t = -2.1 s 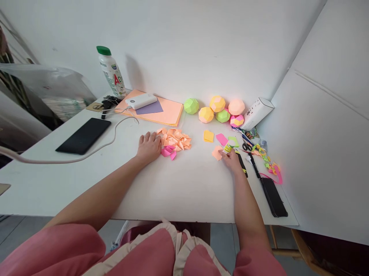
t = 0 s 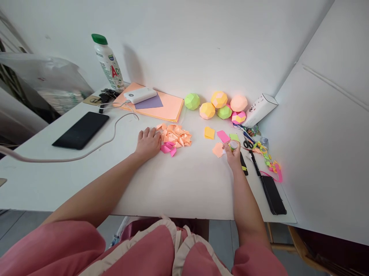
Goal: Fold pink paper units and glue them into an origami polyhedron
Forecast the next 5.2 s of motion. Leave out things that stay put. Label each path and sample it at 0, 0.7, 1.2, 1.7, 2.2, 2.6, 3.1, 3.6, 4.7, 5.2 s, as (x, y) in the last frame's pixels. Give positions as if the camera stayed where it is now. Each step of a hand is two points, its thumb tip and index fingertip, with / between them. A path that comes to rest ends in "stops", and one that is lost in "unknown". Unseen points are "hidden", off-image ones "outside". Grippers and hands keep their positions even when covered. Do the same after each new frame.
white glue tube with yellow-green label: (232, 146) (233, 145) (232, 146) (231, 147) (233, 143) (232, 145) (238, 143) (238, 142) (238, 145) (241, 148)
small peach paper square: (218, 150) (218, 150) (218, 150) (218, 150) (219, 149) (217, 150) (220, 149) (222, 150) (220, 152) (228, 162)
right hand: (227, 144)/(231, 143) (229, 144)/(233, 142) (227, 147)/(231, 141) (225, 148)/(228, 143) (230, 146)/(242, 137) (230, 147)/(241, 137) (236, 145)/(247, 137) (233, 147)/(246, 136) (242, 144)/(243, 138) (250, 144)/(243, 139)

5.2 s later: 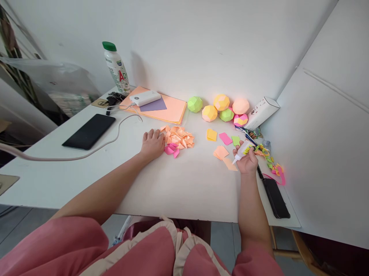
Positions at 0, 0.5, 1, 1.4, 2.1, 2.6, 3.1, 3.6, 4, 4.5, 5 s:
white glue tube with yellow-green label: (243, 150) (246, 152) (246, 152) (246, 152) (234, 146) (230, 150) stops
small peach paper square: (230, 164) (235, 170) (235, 170) (234, 170) (224, 155) (222, 158) (220, 153) stops
right hand: (252, 146)/(245, 141) (256, 146)/(248, 142) (256, 146)/(247, 143) (256, 146)/(246, 143) (232, 149)/(238, 141) (227, 150)/(230, 146) (230, 148)/(232, 146) (230, 148)/(233, 146) (227, 149)/(231, 146) (227, 148)/(227, 147) (227, 148)/(227, 148)

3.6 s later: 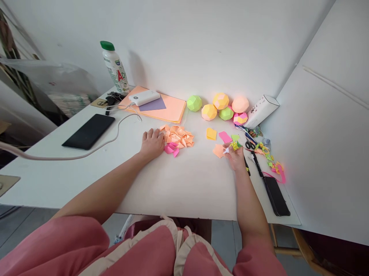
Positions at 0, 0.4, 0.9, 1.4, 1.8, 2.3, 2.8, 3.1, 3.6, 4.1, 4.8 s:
white glue tube with yellow-green label: (233, 146) (232, 147) (231, 147) (231, 147) (233, 147) (243, 149) (242, 149) (240, 147) (243, 149) stops
right hand: (230, 147)/(232, 144) (227, 147)/(231, 145) (227, 146)/(227, 146) (227, 147)/(227, 147) (229, 146)/(229, 149) (237, 148)/(241, 145) (235, 153)/(240, 145) (234, 147)/(237, 145) (237, 153)/(239, 146) (236, 155)/(236, 145) (240, 147)/(241, 145)

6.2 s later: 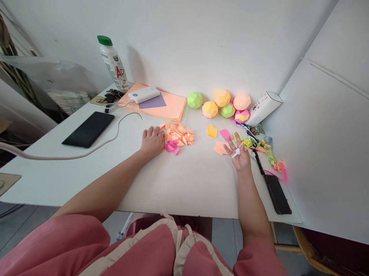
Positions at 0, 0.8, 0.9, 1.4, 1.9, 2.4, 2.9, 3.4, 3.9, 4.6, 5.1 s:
white glue tube with yellow-green label: (243, 146) (237, 148) (236, 147) (234, 150) (212, 143) (208, 151) (206, 153) stops
folded pink paper unit: (169, 148) (171, 147) (171, 147) (182, 155) (185, 155) (188, 166) (191, 171) stops
left hand: (164, 137)/(165, 133) (174, 151)/(169, 143) (173, 151)/(167, 146) (186, 157)/(184, 160) (187, 157)/(186, 161) (189, 165)/(188, 170) (191, 169)/(191, 174) stops
right hand: (243, 144)/(242, 142) (240, 144)/(233, 147) (238, 144)/(232, 147) (232, 147)/(228, 149) (206, 142)/(207, 141) (208, 150)/(203, 149) (209, 152)/(202, 151) stops

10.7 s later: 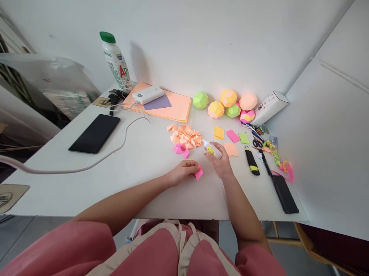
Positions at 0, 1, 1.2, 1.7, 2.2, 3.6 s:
white glue tube with yellow-green label: (212, 150) (216, 159) (216, 159) (216, 159) hidden hidden
folded pink paper unit: (199, 173) (189, 158) (188, 157) (188, 156) (193, 159) (194, 160)
folded pink paper unit: (186, 153) (186, 153) (186, 153) (191, 152) (201, 153) (200, 157)
left hand: (202, 168)/(199, 174) (187, 155)/(187, 160) (186, 155)/(186, 161) (187, 154)/(188, 160) (193, 153)/(194, 162) (194, 155)/(192, 166)
right hand: (207, 154)/(211, 144) (190, 154)/(191, 156) (190, 154)/(190, 156) (192, 152)/(189, 152) (205, 154)/(204, 151) (201, 156)/(201, 153)

